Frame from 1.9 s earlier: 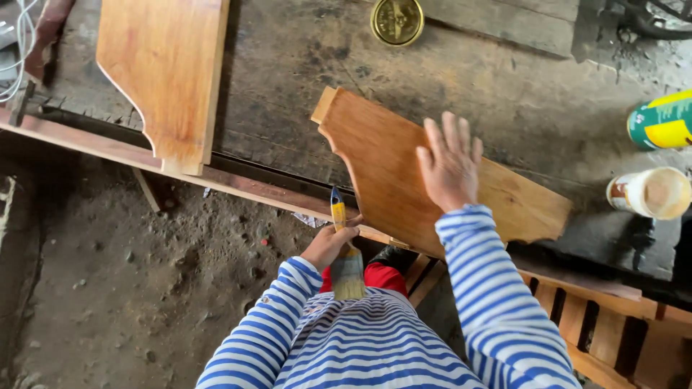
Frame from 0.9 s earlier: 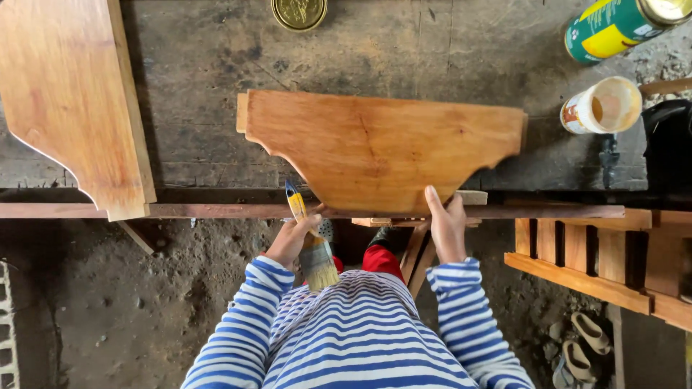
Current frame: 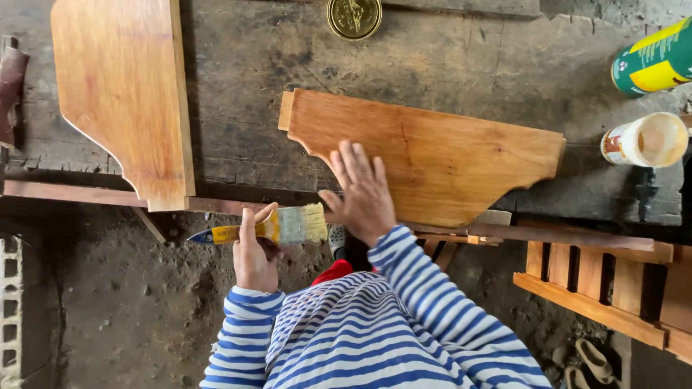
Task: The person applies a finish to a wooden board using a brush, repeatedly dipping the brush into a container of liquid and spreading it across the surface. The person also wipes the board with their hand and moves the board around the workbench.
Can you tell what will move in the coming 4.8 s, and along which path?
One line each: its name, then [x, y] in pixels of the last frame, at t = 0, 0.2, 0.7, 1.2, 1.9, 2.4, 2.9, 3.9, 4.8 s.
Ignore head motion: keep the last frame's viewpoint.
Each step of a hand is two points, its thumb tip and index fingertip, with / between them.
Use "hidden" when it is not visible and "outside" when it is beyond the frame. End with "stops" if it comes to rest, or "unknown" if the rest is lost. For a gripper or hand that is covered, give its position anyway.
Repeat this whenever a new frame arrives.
yellow-handled paintbrush: [265, 228] [266, 225] [247, 232] [256, 232] [281, 213] [252, 233] [246, 234] [252, 284] [38, 234]
left hand: [248, 208]/[272, 204] [250, 205]/[274, 201] [226, 213]/[253, 205] [238, 213]/[264, 206] [268, 188]/[290, 184] [232, 215]/[257, 206] [225, 219]/[255, 209] [228, 275]/[248, 259] [8, 227]/[41, 206]
right hand: [319, 191]/[335, 153] [439, 172]/[468, 141] [316, 159]/[331, 117] [322, 120]/[338, 81] [506, 206]/[519, 188] [366, 199]/[389, 167] [496, 187]/[539, 174] [379, 167]/[399, 126] [137, 168]/[128, 123]

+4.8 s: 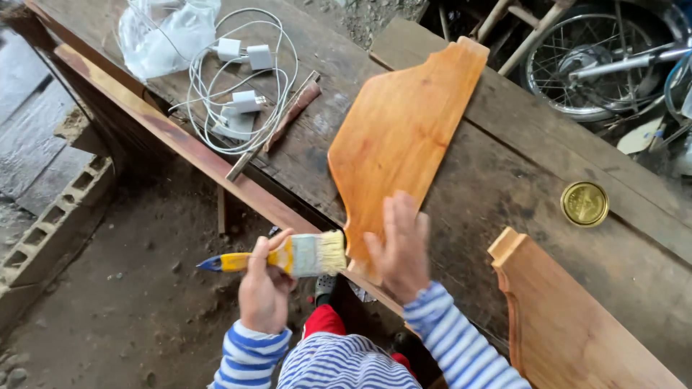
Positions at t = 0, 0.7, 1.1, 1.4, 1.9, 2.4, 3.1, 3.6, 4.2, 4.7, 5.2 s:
yellow-handled paintbrush: [278, 257] [236, 251] [252, 228] [245, 241] [264, 230] [274, 225] [319, 280] [235, 258] [194, 268] [215, 261] [261, 324]
left hand: [263, 240]/[290, 232] [219, 233]/[248, 228] [238, 211]/[267, 208] [231, 223]/[256, 219] [251, 213]/[277, 210] [261, 207]/[286, 204] [305, 260]/[329, 256] [211, 245]/[242, 233] [173, 257]/[200, 245] [192, 252]/[220, 239] [241, 314]/[269, 296]
right hand: [367, 235]/[387, 200] [396, 89]/[426, 68] [341, 184]/[347, 150] [414, 80]/[440, 58] [330, 158]/[344, 121] [415, 117]/[436, 92] [363, 252]/[384, 219] [363, 206]/[378, 174] [415, 61]/[451, 43] [337, 145]/[352, 109] [371, 270]/[383, 237]

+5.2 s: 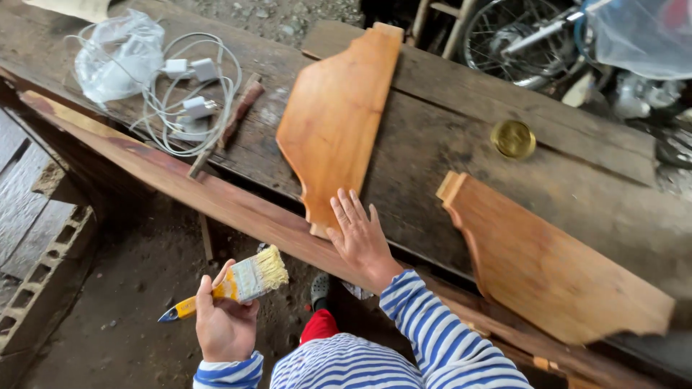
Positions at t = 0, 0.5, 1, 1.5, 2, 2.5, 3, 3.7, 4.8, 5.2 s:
yellow-handled paintbrush: [227, 286] [368, 349] [452, 329] [474, 292] [563, 298] [593, 279] [525, 266] [399, 296] [351, 278] [399, 257]
left hand: [206, 278]/[232, 262] [355, 333]/[376, 327] [453, 315]/[458, 310] [479, 281]/[481, 279] [568, 291]/[568, 287] [598, 273]/[596, 270] [521, 258]/[525, 265] [391, 294]/[398, 288] [341, 275]/[345, 284] [389, 251]/[394, 262]
right hand: [328, 231]/[334, 199] outside outside outside outside outside [659, 361]/outside [484, 314]/[501, 279] [481, 237]/[491, 210] [626, 330]/[657, 329]

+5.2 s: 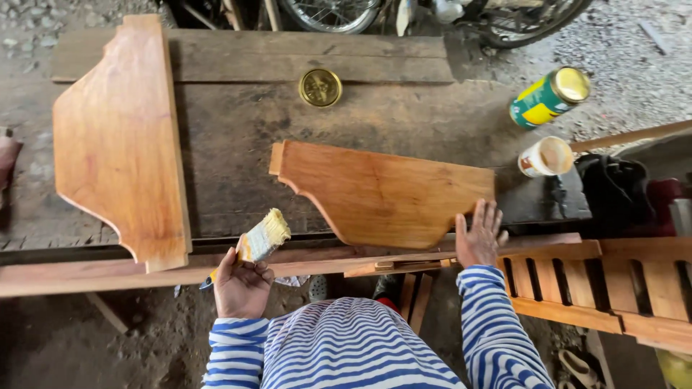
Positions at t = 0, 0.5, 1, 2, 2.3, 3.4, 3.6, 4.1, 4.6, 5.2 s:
yellow-handled paintbrush: [247, 251] [309, 237] [382, 236] [395, 262] [430, 237] [562, 285] [565, 283] [566, 272] [555, 274] [557, 281]
white plastic cup: [547, 158] [547, 158] [547, 158] [552, 159] [560, 192] [566, 300] [562, 297] [554, 290] [547, 289] [543, 292]
left hand: [234, 250]/[242, 258] [301, 231]/[311, 223] [380, 231]/[383, 224] [395, 257]/[386, 245] [434, 232]/[424, 219] [583, 299]/[578, 283] [580, 291]/[576, 275] [581, 281]/[578, 269] [570, 282]/[565, 271] [570, 291]/[568, 280]
right hand: [460, 214]/[484, 200] [511, 271]/[512, 289] [531, 207]/[558, 199] [527, 159]/[568, 159] [535, 201]/[575, 182] [533, 296]/[583, 281] [531, 294]/[582, 282] [527, 291]/[575, 277] [519, 297]/[567, 272] [515, 300]/[563, 275]

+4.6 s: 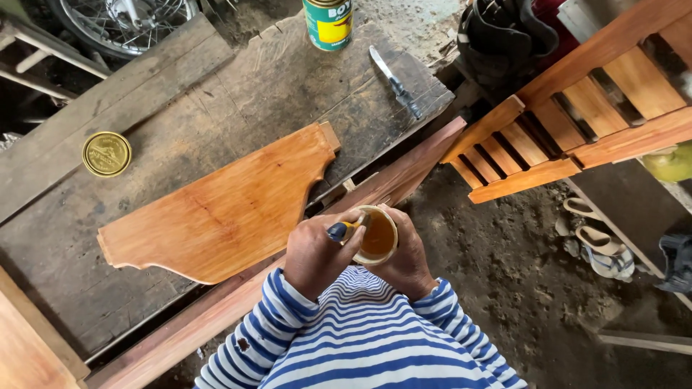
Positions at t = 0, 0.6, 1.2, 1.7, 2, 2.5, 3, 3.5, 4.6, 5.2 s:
yellow-handled paintbrush: [349, 228] [357, 233] [346, 249] [299, 260] [261, 277] [153, 354] outside outside outside outside
white plastic cup: [371, 236] [376, 236] [377, 228] [338, 219] [296, 227] [193, 283] [107, 368] outside [91, 388] [111, 378]
left hand: [367, 227]/[361, 217] [373, 235]/[370, 224] [363, 249]/[365, 218] [320, 250]/[312, 219] [267, 264]/[266, 236] [157, 337]/[151, 310] outside outside outside outside
right hand: [357, 255]/[377, 209] [360, 257]/[384, 210] [361, 250]/[390, 199] [331, 248]/[349, 185] [294, 257]/[302, 193] [214, 306]/[198, 240] [145, 376]/[109, 321] outside/[81, 341] [120, 387]/[98, 338] [141, 383]/[124, 327]

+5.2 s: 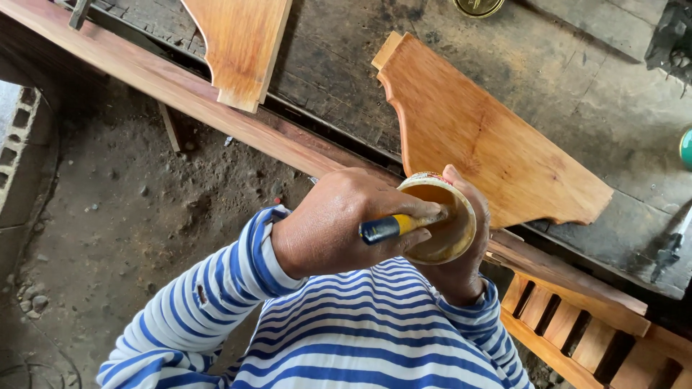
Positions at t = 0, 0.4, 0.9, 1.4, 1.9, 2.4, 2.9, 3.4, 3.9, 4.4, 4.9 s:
yellow-handled paintbrush: [407, 223] [404, 211] [391, 196] [372, 183] [376, 191] [421, 247] [435, 244] [454, 250] [448, 283] [466, 264] [470, 259]
white plastic cup: [432, 219] [441, 221] [449, 215] [453, 211] [450, 218] [456, 230] [456, 239] [464, 253] [462, 251] [464, 247] [471, 245]
left hand: [418, 235]/[433, 223] [432, 234]/[439, 210] [412, 216]/[425, 191] [383, 183]/[390, 165] [382, 185]/[385, 168] [446, 252]/[456, 227] [456, 245]/[470, 222] [469, 252]/[476, 241] [428, 272]/[469, 280] [479, 283]/[491, 268] [480, 275]/[496, 262]
right hand: [397, 226]/[458, 188] [406, 223]/[468, 188] [402, 231]/[484, 186] [409, 230]/[487, 184] [400, 233]/[472, 190] [415, 248]/[497, 205] [417, 239]/[489, 213] [427, 248]/[502, 236] [464, 247]/[505, 241] [437, 247]/[505, 234] [451, 244]/[509, 232]

